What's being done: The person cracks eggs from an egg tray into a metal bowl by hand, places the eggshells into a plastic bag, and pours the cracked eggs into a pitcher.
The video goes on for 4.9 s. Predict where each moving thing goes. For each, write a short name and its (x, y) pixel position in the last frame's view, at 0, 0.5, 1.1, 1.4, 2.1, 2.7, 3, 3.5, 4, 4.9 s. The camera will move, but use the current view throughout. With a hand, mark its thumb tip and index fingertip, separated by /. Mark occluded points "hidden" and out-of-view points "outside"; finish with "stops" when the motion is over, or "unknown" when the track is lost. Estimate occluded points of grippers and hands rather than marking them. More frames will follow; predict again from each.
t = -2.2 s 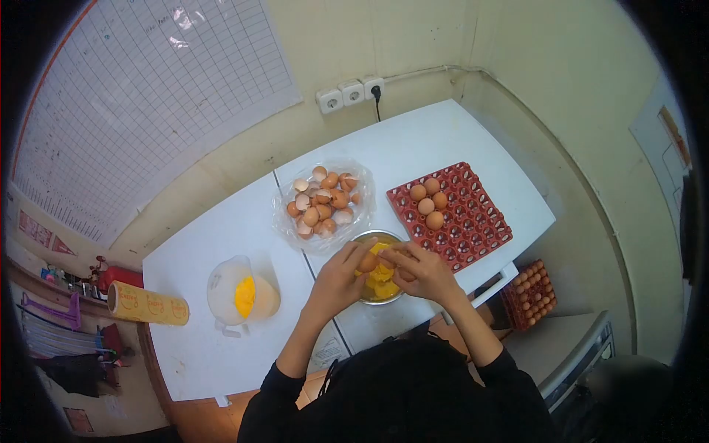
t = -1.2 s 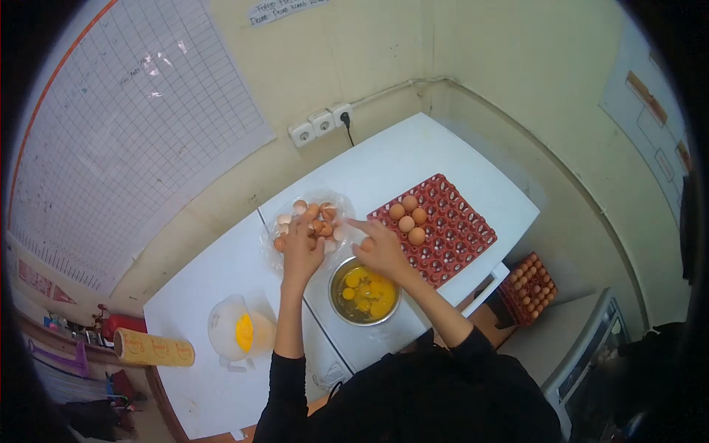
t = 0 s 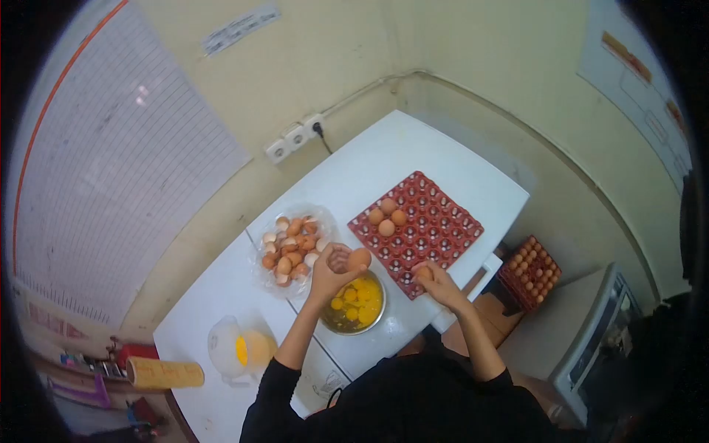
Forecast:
brown egg: (423, 274) (333, 300) (342, 299) (348, 293) (344, 297) (342, 296) (342, 296) (342, 298) (329, 288) (346, 301)
brown egg: (358, 260) (337, 306) (340, 303) (322, 304) (319, 305) (320, 304) (320, 303) (318, 302) (305, 304) (330, 312)
left hand: (364, 267)/(350, 251) (324, 300)/(338, 295) (328, 299)/(343, 298) (336, 303)/(332, 287) (341, 303)/(335, 295) (341, 306)/(332, 294) (340, 306)/(331, 295) (336, 305)/(328, 293) (319, 299)/(313, 284) (341, 308)/(336, 295)
right hand: (413, 277)/(414, 269) (331, 307)/(323, 284) (337, 306)/(336, 283) (343, 284)/(347, 283) (344, 306)/(348, 291) (343, 305)/(343, 288) (346, 305)/(342, 288) (352, 305)/(336, 285) (349, 297)/(325, 279) (357, 305)/(345, 290)

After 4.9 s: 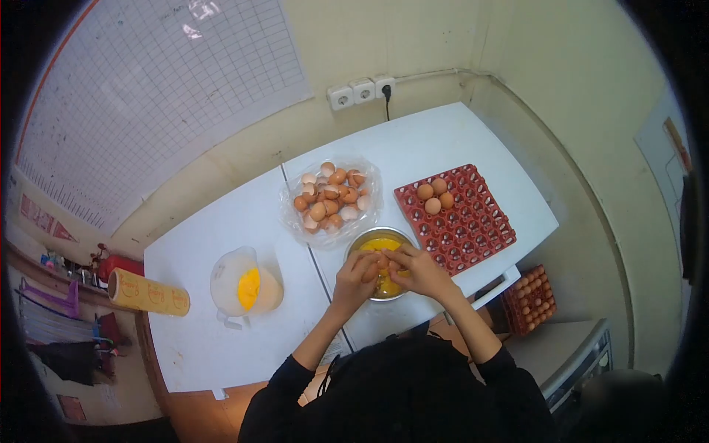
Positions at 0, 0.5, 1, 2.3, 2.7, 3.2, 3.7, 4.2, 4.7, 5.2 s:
metal bowl: (382, 264) (382, 264) (381, 265) (217, 239) (211, 242) (203, 249) (196, 253) (191, 248) (178, 263) (220, 230)
brown egg: (384, 264) (332, 195) hidden hidden hidden hidden hidden hidden hidden hidden
brown egg: (367, 270) (305, 203) (316, 218) hidden hidden hidden hidden hidden (313, 214) hidden
left hand: (376, 270)/(377, 255) (318, 202)/(312, 193) (328, 221)/(322, 215) (322, 216)/(312, 205) (331, 222)/(313, 209) (335, 224)/(317, 212) (334, 223)/(316, 212) (335, 222)/(317, 211) (329, 220)/(311, 211) (330, 223)/(311, 217)
right hand: (394, 271)/(386, 252) (341, 191)/(338, 171) (402, 253)/(410, 248) (247, 210)/(255, 205) (239, 213)/(238, 204) (235, 229)/(222, 205) (238, 239)/(207, 207) (228, 221)/(204, 195) (222, 251)/(187, 244) (260, 223)/(249, 188)

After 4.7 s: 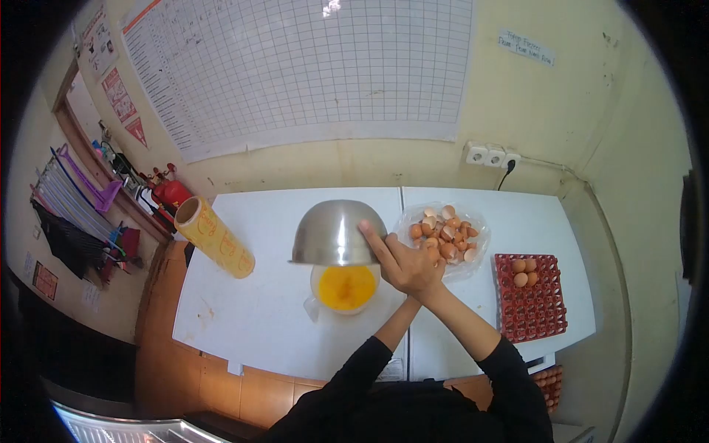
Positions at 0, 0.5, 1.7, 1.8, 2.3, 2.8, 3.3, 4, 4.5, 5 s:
metal bowl: (339, 235) (377, 223) (478, 320) stops
brown egg: (431, 246) hidden (468, 266) (470, 273) (466, 310) (467, 319) (475, 315) stops
pale brown egg: (521, 279) (521, 279) (521, 279) (521, 279) (521, 279) (521, 279) (513, 310) (501, 314) (488, 320) (487, 324)
left hand: (442, 257)/(430, 243) (448, 261)/(431, 248) (476, 268)/(472, 260) (480, 278)/(476, 268) (476, 310)/(474, 308) (477, 317)/(474, 316) (475, 304)/(481, 310) (472, 307)/(478, 311) (486, 325)/(480, 306) (480, 325)/(483, 308)
right hand: (385, 245)/(365, 223) (413, 235)/(419, 200) (488, 304)/(497, 283) (481, 309)/(489, 289) (519, 300)/(522, 294) (525, 286)/(526, 271) (528, 304)/(514, 301) (503, 319)/(510, 304) (494, 321)/(494, 316) (494, 335)/(498, 316)

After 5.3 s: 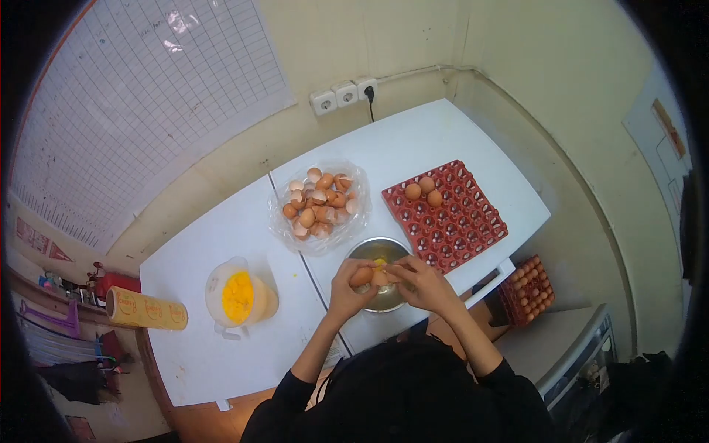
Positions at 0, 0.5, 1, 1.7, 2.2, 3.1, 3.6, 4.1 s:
brown egg: (360, 277) (332, 253) (302, 210) (365, 263) (375, 273) (356, 278) (354, 277) (352, 286)
pale brown egg: (383, 277) (366, 246) hidden hidden hidden hidden hidden hidden
brown egg: (413, 192) (413, 192) (413, 187) (397, 228) (388, 269) (382, 278) (380, 273) (377, 267)
left hand: (374, 286)/(372, 265) (357, 257)/(343, 242) (315, 205)/(304, 197) (356, 248)/(371, 247) (367, 259)/(382, 260) (378, 288)/(374, 268) (375, 284)/(371, 266) (364, 284)/(367, 266)
right hand: (400, 286)/(387, 266) (374, 251)/(376, 233) (416, 193)/(408, 175) (399, 228)/(394, 219) (383, 285)/(383, 259) (387, 270)/(386, 273) (383, 270)/(383, 270) (383, 282)/(385, 262)

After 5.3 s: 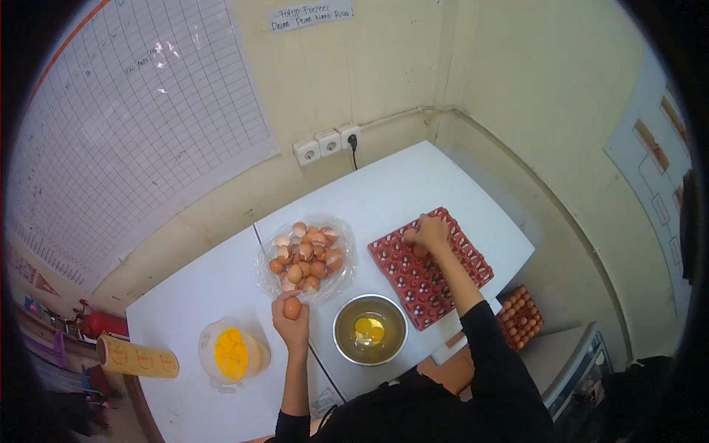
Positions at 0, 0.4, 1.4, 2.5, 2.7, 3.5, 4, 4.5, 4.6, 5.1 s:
brown egg: (292, 308) (312, 314) (363, 329) (351, 335) (350, 336) (349, 336) (343, 345) (348, 344) (343, 337) (272, 299)
brown egg: (411, 236) (411, 231) (389, 320) (378, 336) (379, 338) (374, 335) (367, 335) (372, 338) (368, 331) hidden
left hand: (305, 306)/(296, 294) (327, 311)/(318, 301) (354, 312)/(373, 309) (372, 337)/(367, 323) (372, 338)/(366, 325) (368, 339)/(362, 325) (355, 340)/(355, 328) (358, 342)/(356, 330) (353, 333)/(350, 321) (284, 295)/(273, 285)
right hand: (406, 236)/(421, 227) (413, 224)/(422, 224) (396, 300)/(370, 316) (377, 326)/(377, 330) (374, 338)/(376, 330) (378, 345)/(372, 320) (392, 342)/(370, 322) (386, 345)/(373, 324) (375, 340)/(367, 316) (392, 255)/(385, 243)

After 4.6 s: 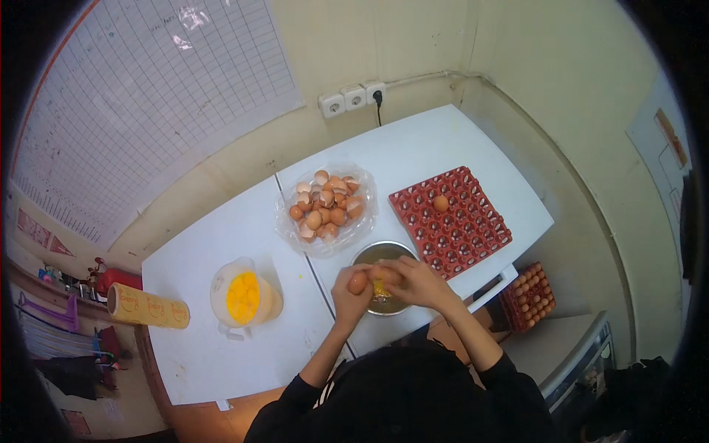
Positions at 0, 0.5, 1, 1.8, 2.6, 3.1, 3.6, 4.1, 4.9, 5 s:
brown egg: (358, 282) (289, 240) (321, 256) (371, 274) (362, 280) (368, 272) (359, 277) (310, 223) (422, 261) (419, 274)
brown egg: (441, 204) (441, 198) (442, 193) (398, 261) (392, 279) (399, 276) (395, 268) (346, 219) hidden hidden
left hand: (368, 278)/(366, 266) (301, 237)/(291, 226) (332, 250)/(328, 243) (363, 262)/(380, 262) (383, 287)/(380, 268) (382, 279)/(387, 266) (376, 276)/(380, 264) (325, 219)/(317, 211) (379, 272)/(375, 245) (379, 272)/(376, 244)
right hand: (390, 286)/(384, 260) (412, 203)/(406, 191) (444, 208)/(442, 189) (387, 275)/(393, 247) (391, 284)/(390, 269) (401, 286)/(394, 255) (400, 279)/(402, 251) (349, 226)/(351, 205) (412, 264)/(418, 245) (408, 284)/(413, 265)

